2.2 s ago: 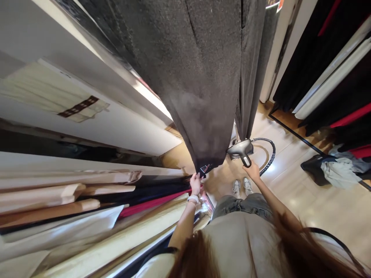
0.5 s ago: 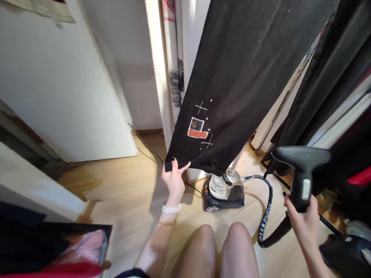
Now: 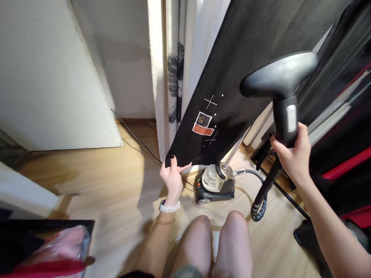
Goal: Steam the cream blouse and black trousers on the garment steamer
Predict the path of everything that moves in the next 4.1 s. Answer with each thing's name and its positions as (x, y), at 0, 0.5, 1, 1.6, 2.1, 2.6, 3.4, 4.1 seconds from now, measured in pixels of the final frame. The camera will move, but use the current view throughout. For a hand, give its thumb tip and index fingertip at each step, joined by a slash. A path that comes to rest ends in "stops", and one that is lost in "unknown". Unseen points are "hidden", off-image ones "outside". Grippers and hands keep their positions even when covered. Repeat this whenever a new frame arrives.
black trousers: (261, 42) (284, 26) (280, 40) (282, 40) (273, 40) (258, 46) (250, 49) (243, 54)
black garment steamer head: (282, 89) (257, 88) (217, 118) (210, 140) (236, 116) (230, 119) (216, 137) (205, 154)
left hand: (175, 156)/(176, 156) (170, 166)/(172, 166) (163, 172)/(164, 190) (161, 178)/(165, 166) (151, 181)/(162, 176) (134, 177)/(148, 179) (134, 183)/(134, 180) (130, 180)/(127, 175)
right hand: (272, 139)/(283, 126) (258, 136)/(266, 120) (242, 152)/(244, 133) (235, 170)/(235, 152) (249, 151)/(252, 136) (247, 154)/(249, 136) (231, 170)/(231, 154) (226, 179)/(224, 163)

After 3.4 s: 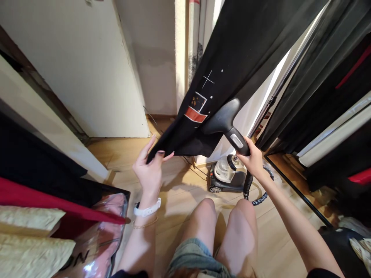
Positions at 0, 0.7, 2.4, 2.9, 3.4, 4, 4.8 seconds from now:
black trousers: (261, 39) (254, 44) (268, 47) (329, 25) outside (332, 54) (305, 70)
black garment steamer head: (226, 124) (216, 139) (365, 109) outside outside (367, 212) (282, 148)
left hand: (162, 149)/(161, 150) (159, 147)/(156, 146) (177, 134)/(176, 137) (289, 168)/(284, 150) (291, 155)/(287, 150) (257, 145)/(253, 148) (227, 149)/(224, 151)
right hand: (239, 154)/(240, 139) (234, 162)/(233, 147) (317, 148)/(334, 146) (351, 239)/(365, 257) (333, 223)/(329, 230) (316, 214)/(317, 219) (280, 184)/(291, 172)

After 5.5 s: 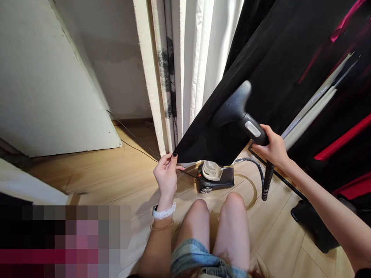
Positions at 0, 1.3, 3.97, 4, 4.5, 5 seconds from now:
black trousers: (270, 50) (243, 52) (285, 28) (285, 30) (276, 39) (260, 35)
black garment steamer head: (239, 112) (303, 2) hidden hidden outside outside
left hand: (176, 154)/(175, 156) (167, 161)/(163, 161) (199, 160)/(193, 160) (200, 160)/(194, 160) (202, 162)/(197, 161) (176, 154)/(168, 152)
right hand: (255, 145)/(255, 128) (295, 70)/(308, 55) outside outside (336, 63)/(360, 43) (358, 32)/outside

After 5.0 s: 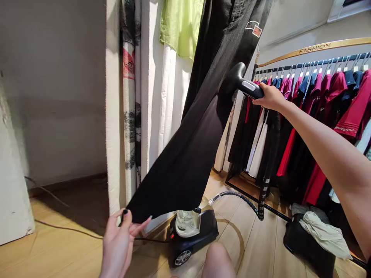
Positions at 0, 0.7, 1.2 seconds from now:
black trousers: (206, 104) (202, 99) (195, 107)
black garment steamer head: (238, 81) (235, 79) (221, 108)
left hand: (139, 209)/(128, 210) (112, 212)/(99, 216) (123, 208)/(113, 213)
right hand: (252, 104)/(256, 92) (248, 105)/(253, 93) (237, 133)/(238, 121)

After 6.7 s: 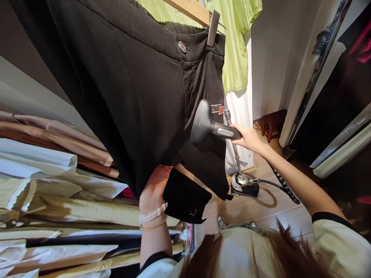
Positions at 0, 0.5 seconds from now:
black garment steamer head: (208, 126) (205, 137)
right hand: (232, 142)/(228, 130) (228, 149)/(223, 139)

